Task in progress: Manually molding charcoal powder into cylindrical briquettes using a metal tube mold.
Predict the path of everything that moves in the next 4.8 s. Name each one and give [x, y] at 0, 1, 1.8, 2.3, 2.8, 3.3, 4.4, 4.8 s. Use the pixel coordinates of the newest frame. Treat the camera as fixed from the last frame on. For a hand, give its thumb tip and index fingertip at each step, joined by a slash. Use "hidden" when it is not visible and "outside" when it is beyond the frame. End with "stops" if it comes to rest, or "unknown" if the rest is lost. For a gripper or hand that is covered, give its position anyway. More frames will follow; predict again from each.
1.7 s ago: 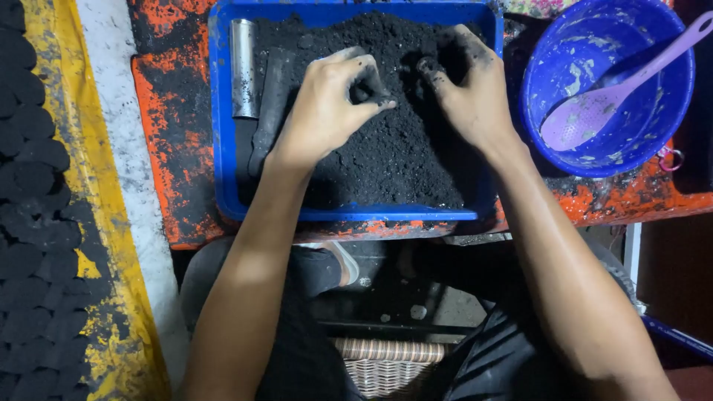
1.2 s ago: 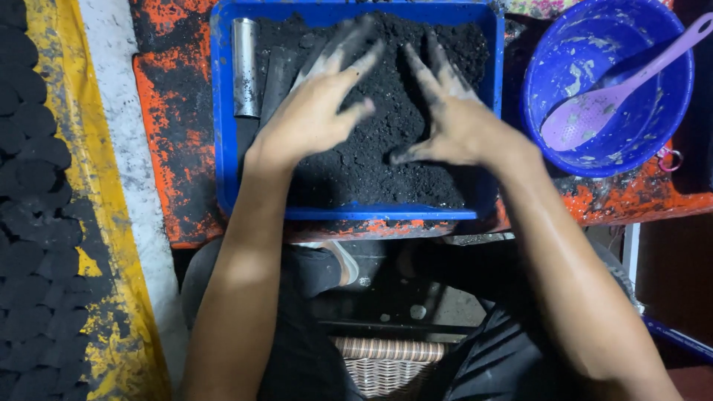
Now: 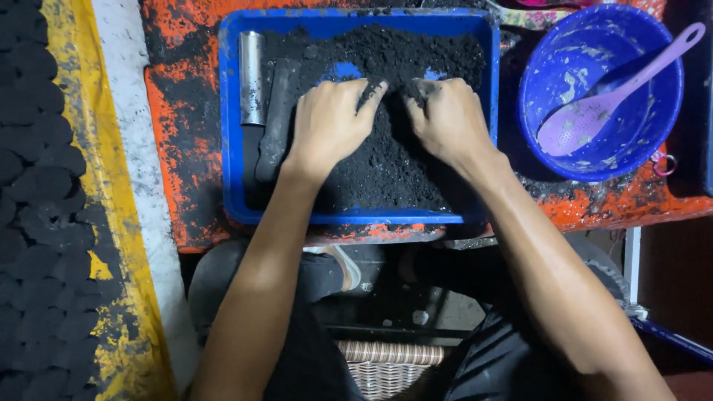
black charcoal powder mixture: [390, 123] [386, 126] [394, 156] [394, 134] [394, 138] [388, 132] stops
left hand: [383, 87]/[355, 114] [366, 91]/[369, 65] [378, 142]/[352, 143] [381, 116]/[373, 102] [387, 129]/[382, 126] [349, 184]/[337, 123] [379, 137]/[375, 115] [390, 217]/[369, 107]
right hand: [412, 96]/[424, 114] [379, 89]/[396, 49] [421, 186]/[431, 147] [392, 148]/[398, 111] [420, 131]/[416, 119] [414, 173]/[420, 91] [416, 107]/[419, 88] [395, 163]/[413, 82]

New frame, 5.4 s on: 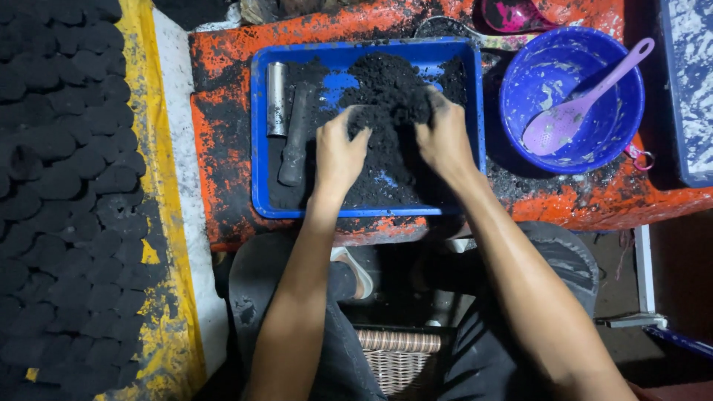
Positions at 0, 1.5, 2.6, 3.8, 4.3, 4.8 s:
left hand: [373, 130]/[368, 107] [412, 127]/[387, 93] [397, 128]/[393, 116] [375, 129]/[369, 121] [373, 113]/[359, 100] [371, 167]/[354, 122]
right hand: [414, 114]/[410, 105] [388, 135]/[406, 100] [426, 94]/[425, 92] [423, 116]/[430, 89] [412, 106]/[437, 69] [424, 171]/[403, 104]

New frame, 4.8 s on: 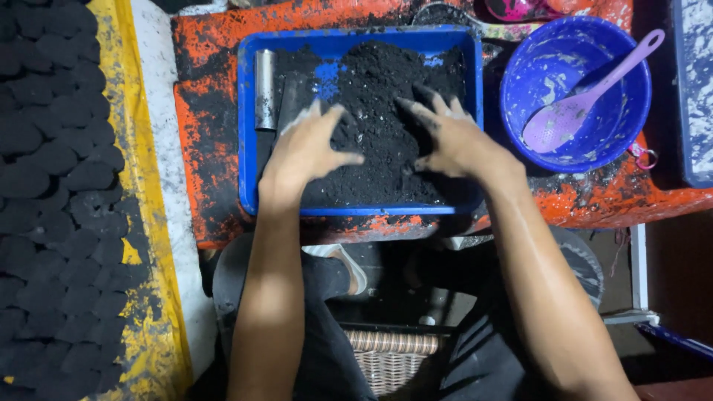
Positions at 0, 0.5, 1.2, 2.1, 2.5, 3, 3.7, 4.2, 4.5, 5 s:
left hand: [364, 164]/[346, 116] [368, 105]/[351, 96] [361, 101]/[348, 130] [356, 95]/[339, 79] [369, 101]/[371, 108] [371, 109]/[355, 88] [379, 100]/[362, 65] [363, 87]/[365, 87] [371, 106]/[367, 87] [363, 81]/[359, 75]
right hand: [419, 170]/[399, 99] [420, 95]/[428, 78] [426, 94]/[440, 117] [435, 104]/[426, 68] [428, 97]/[432, 103] [429, 114]/[421, 80] [394, 77]/[388, 54] [407, 63]/[414, 52] [416, 70]/[426, 72] [412, 75]/[424, 77]

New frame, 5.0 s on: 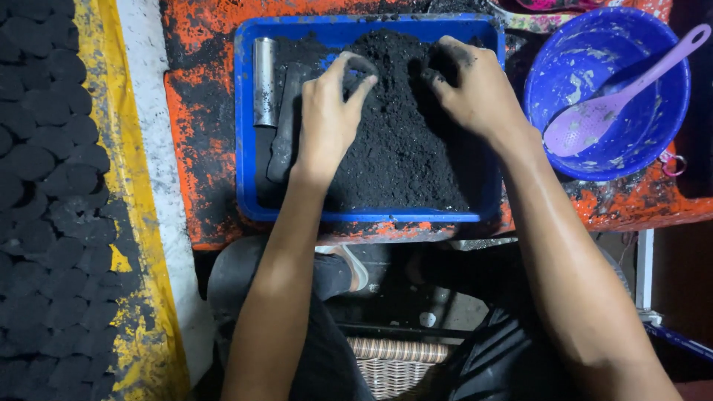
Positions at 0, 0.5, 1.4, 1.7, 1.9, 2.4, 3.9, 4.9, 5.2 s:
black charcoal powder mixture: [399, 123] [392, 122] [393, 121] [395, 120] [397, 120] [396, 123] [401, 146] [399, 130] [398, 135]
left hand: [374, 78]/[370, 70] [362, 88]/[352, 74] [413, 190]/[392, 150] [407, 171]/[400, 153] [399, 141]/[388, 143] [378, 122]/[347, 79] [417, 239]/[365, 125] [370, 99]/[367, 73] [370, 78]/[366, 125]
right hand: [429, 71]/[443, 74] [404, 190]/[408, 71] [418, 84]/[430, 61] [418, 89]/[427, 74] [418, 90]/[429, 55] [440, 196]/[417, 89] [418, 216]/[439, 112] [437, 101]/[440, 57] [427, 98]/[441, 119]

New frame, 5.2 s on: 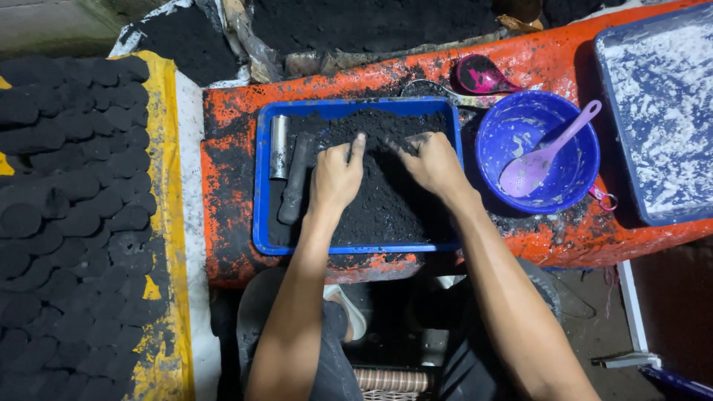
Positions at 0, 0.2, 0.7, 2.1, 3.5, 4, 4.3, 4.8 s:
left hand: [358, 138]/[356, 171] [363, 146]/[351, 133] [362, 154]/[347, 126] [369, 140]/[345, 134] [380, 161]/[376, 155] [351, 152]/[348, 123] [379, 146]/[372, 136] [397, 163]/[379, 164]
right hand: [401, 152]/[412, 166] [400, 157]/[400, 127] [391, 202]/[401, 121] [391, 156]/[394, 121] [395, 140]/[390, 113] [392, 145]/[384, 118] [393, 143]/[393, 120] [402, 138]/[407, 115]

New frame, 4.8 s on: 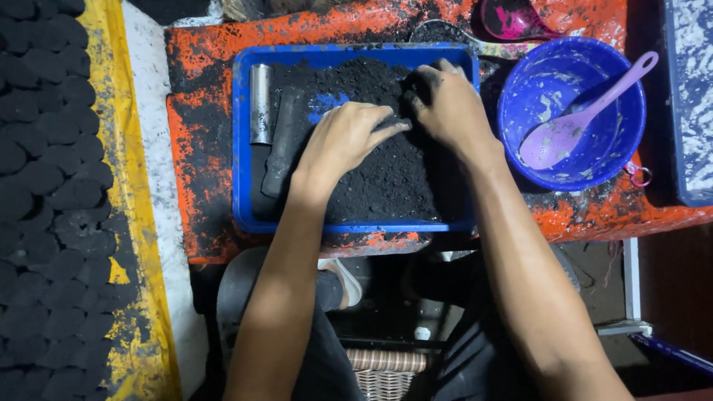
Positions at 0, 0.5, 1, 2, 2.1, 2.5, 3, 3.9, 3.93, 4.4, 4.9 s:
black charcoal powder mixture: [381, 139] [380, 138] [386, 146] [391, 151] [393, 150] [389, 151] [390, 151] [390, 148] [392, 148] [392, 155] [378, 141]
left hand: [404, 132]/[381, 131] [382, 145]/[378, 97] [386, 111]/[392, 98] [386, 119]/[367, 114] [393, 123]/[364, 107] [384, 110]/[367, 111] [386, 115]/[361, 135] [378, 124]/[378, 109] [379, 123]/[375, 109] [394, 157]/[369, 112] [398, 132]/[370, 102]
right hand: [411, 99]/[417, 69] [399, 102]/[434, 63] [397, 116]/[389, 104] [420, 132]/[430, 104] [406, 142]/[424, 101] [394, 121]/[400, 124] [401, 107]/[403, 111] [409, 115]/[395, 105] [409, 115]/[397, 105] [416, 198]/[414, 102] [375, 150]/[390, 97]

